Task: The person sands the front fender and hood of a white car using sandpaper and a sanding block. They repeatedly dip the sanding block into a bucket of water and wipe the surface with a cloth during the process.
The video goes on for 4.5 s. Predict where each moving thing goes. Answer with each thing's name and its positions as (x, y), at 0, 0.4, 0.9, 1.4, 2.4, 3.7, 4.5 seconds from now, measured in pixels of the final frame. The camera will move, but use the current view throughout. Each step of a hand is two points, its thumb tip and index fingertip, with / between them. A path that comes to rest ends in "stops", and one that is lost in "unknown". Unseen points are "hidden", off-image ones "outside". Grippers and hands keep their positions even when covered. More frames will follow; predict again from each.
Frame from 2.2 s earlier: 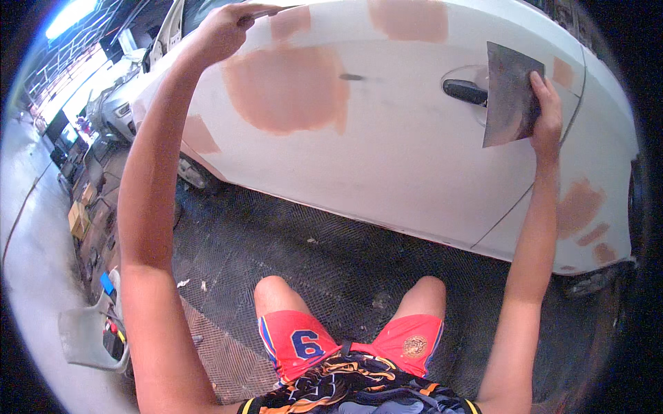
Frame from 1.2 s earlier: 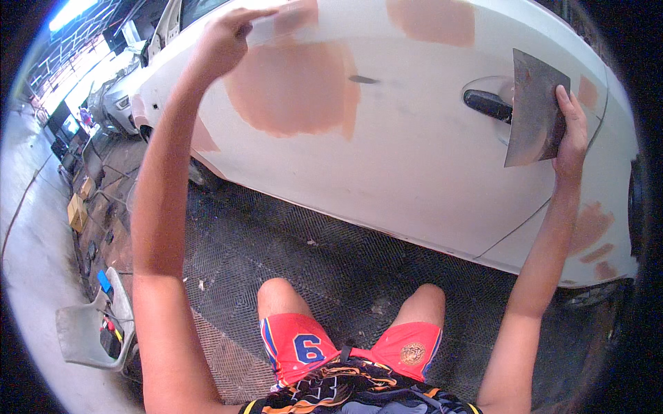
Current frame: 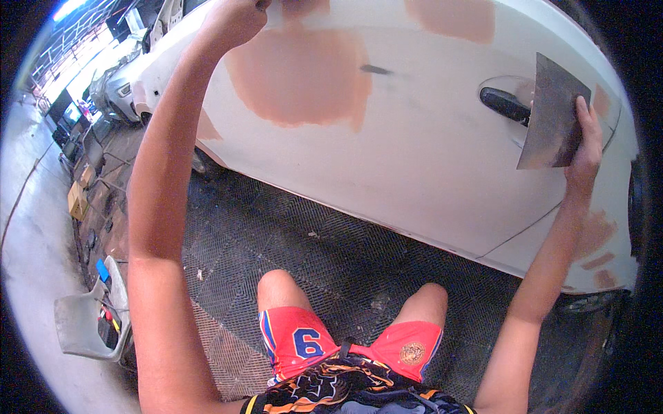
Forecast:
metal putty spreader: hidden (296, 38) (298, 40) (300, 44) (356, 289) (366, 297) (365, 275)
larger metal putty spreader: (553, 114) (554, 113) (554, 113) (554, 114) (418, 298) (431, 270) (409, 269)
left hand: (260, 7)/outside (264, 48)/(292, 22) (269, 2)/outside (264, 53)/(293, 26) (343, 300)/(361, 280) (354, 313)/(381, 304) (358, 294)/(383, 278)
right hand: (583, 107)/(571, 90) (580, 102)/(566, 88) (583, 104)/(567, 88) (582, 100)/(568, 87) (427, 287)/(420, 275) (458, 268)/(445, 259) (425, 263)/(422, 250)

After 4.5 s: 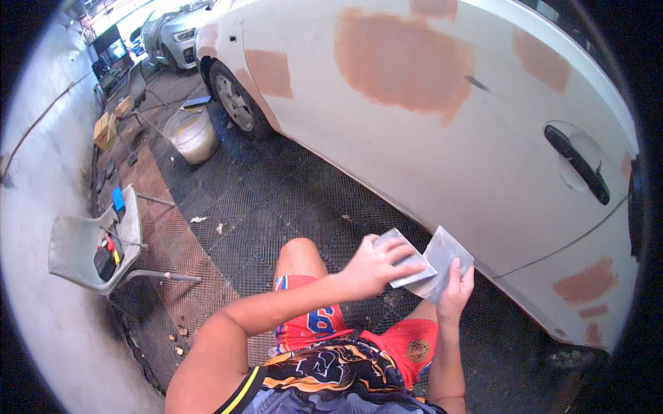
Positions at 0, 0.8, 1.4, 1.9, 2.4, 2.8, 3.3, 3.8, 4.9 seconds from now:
metal putty spreader: (405, 259) outside (432, 16) outside (390, 8) (404, 39) outside (413, 46) (387, 281)
larger metal putty spreader: (443, 264) (571, 154) (569, 159) (570, 153) (576, 160) (571, 157) (566, 156) (569, 156) (409, 298)
left hand: (392, 277)/(422, 265) outside (399, 17)/(439, 6) outside (380, 7)/outside (375, 36)/(409, 23) outside (385, 48)/(416, 33) (369, 291)/(400, 290)
right hand: (460, 260)/(458, 250) (591, 135)/(578, 132) (591, 135)/(581, 130) (591, 132)/(580, 128) (596, 139)/(595, 134) (590, 135)/(583, 128) (588, 137)/(580, 129) (590, 138)/(583, 128) (423, 293)/(421, 290)

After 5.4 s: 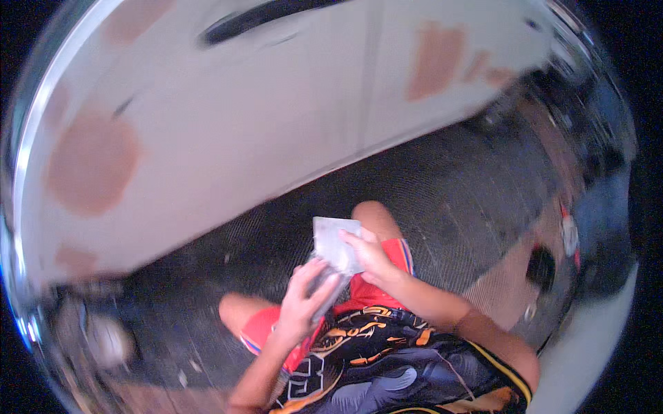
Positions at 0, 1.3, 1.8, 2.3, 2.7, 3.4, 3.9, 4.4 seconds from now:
metal putty spreader: (328, 287) (317, 275) (319, 270) (243, 253) (296, 244) (278, 295) (281, 298) (284, 298)
larger metal putty spreader: (338, 243) (327, 235) (338, 242) (354, 234) (338, 260) (344, 233) (331, 257) (331, 262)
left hand: (323, 300)/(336, 275) (330, 288)/(325, 270) (328, 281)/(324, 261) (264, 271)/(253, 256) (296, 264)/(290, 245) (278, 295)/(261, 279) (277, 297)/(262, 278) (281, 294)/(267, 275)
right hand: (343, 228)/(336, 225) (353, 243)/(334, 237) (353, 252)/(339, 245) (349, 232)/(342, 241) (335, 239)/(338, 266) (344, 205)/(336, 212) (330, 237)/(330, 236) (325, 243)/(326, 242)

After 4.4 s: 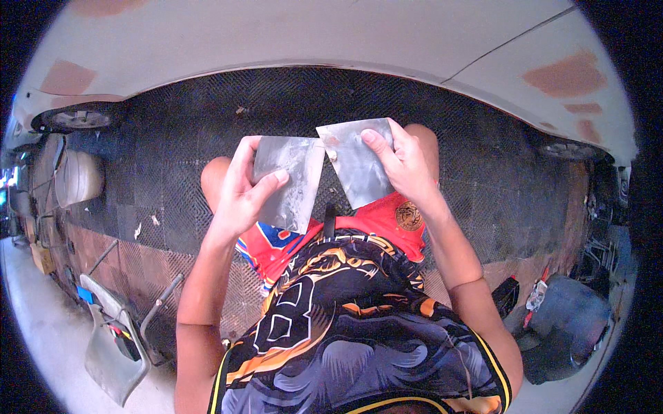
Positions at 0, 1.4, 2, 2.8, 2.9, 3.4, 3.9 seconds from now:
metal putty spreader: (287, 181) (238, 131) (263, 96) (307, 145) (314, 181) (295, 148) (198, 314)
larger metal putty spreader: (359, 160) (367, 129) (364, 166) (343, 203) (345, 186) (354, 126) (323, 75)
left hand: (285, 175)/(277, 145) (252, 151)/(234, 127) (270, 128)/(272, 93) (295, 134)/(292, 108) (313, 162)/(317, 137) (285, 177)/(302, 152) (204, 320)/(198, 320)
right hand: (365, 135)/(363, 136) (379, 133)/(369, 128) (384, 137)/(368, 142) (357, 169)/(341, 163) (363, 161)/(346, 152) (369, 122)/(362, 107) (330, 48)/(329, 45)

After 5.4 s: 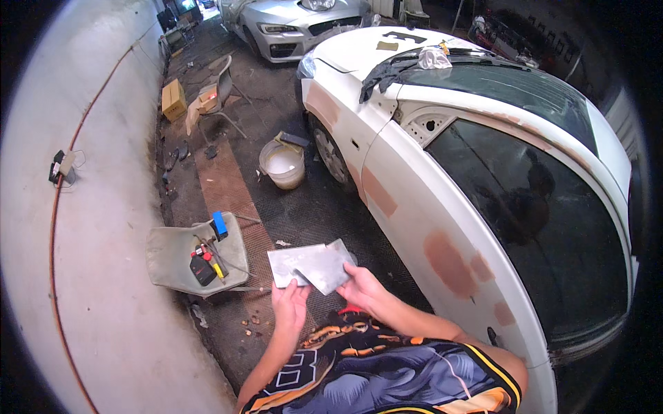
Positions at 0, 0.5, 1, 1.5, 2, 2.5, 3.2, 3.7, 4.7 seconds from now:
metal putty spreader: (291, 265) (283, 187) (267, 155) (247, 135) (262, 108) (325, 69) (313, 64) (271, 74) (298, 79)
larger metal putty spreader: (326, 268) (313, 186) (294, 158) (270, 134) (285, 109) (343, 73) (330, 72) (313, 88) (309, 87)
left hand: (296, 280)/(285, 265) (296, 193)/(285, 181) (269, 150)/(268, 147) (245, 128)/(248, 128) (241, 118)/(246, 120) (255, 94)/(259, 96) (285, 56)/(296, 62) (264, 66)/(267, 68) (281, 81)/(286, 84)
right hand: (345, 260)/(333, 259) (326, 175)/(317, 176) (297, 148)/(297, 150) (263, 128)/(265, 133) (281, 104)/(281, 106) (338, 66)/(338, 68) (325, 64)/(327, 66) (314, 74)/(315, 74) (306, 77)/(314, 78)

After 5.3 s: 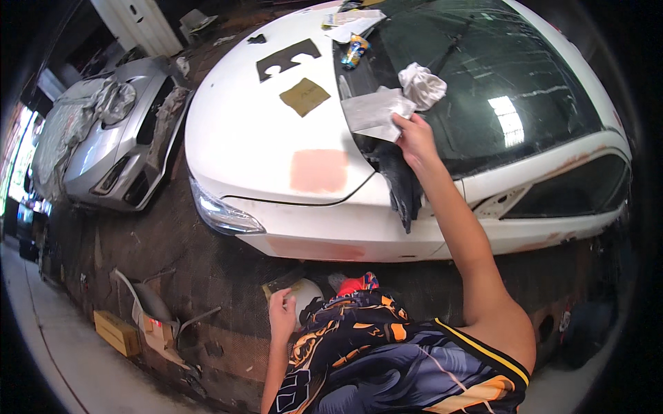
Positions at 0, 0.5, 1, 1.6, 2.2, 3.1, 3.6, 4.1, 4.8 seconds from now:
metal putty spreader: (360, 112) (331, 80) (321, 89) (327, 87) (327, 87) (327, 87) (327, 87) (327, 87) hidden
larger metal putty spreader: (388, 115) (349, 79) (335, 87) (341, 84) (341, 84) (341, 84) (341, 84) (341, 84) hidden
left hand: (291, 299)/(288, 292) (299, 370)/(300, 371) (296, 384)/(299, 383) (304, 401)/(303, 399) (295, 407)/(295, 404) (298, 378)/(298, 376) (291, 363)/(289, 362) (273, 359)/(273, 357) (206, 324)/(208, 323)
right hand: (394, 115)/(394, 110) (344, 79)/(348, 77) (342, 90)/(342, 86) (365, 300)/(372, 303) (382, 286)/(384, 288) (410, 193)/(409, 183) (416, 178)/(413, 169) (414, 177)/(412, 168) (332, 334)/(336, 329)

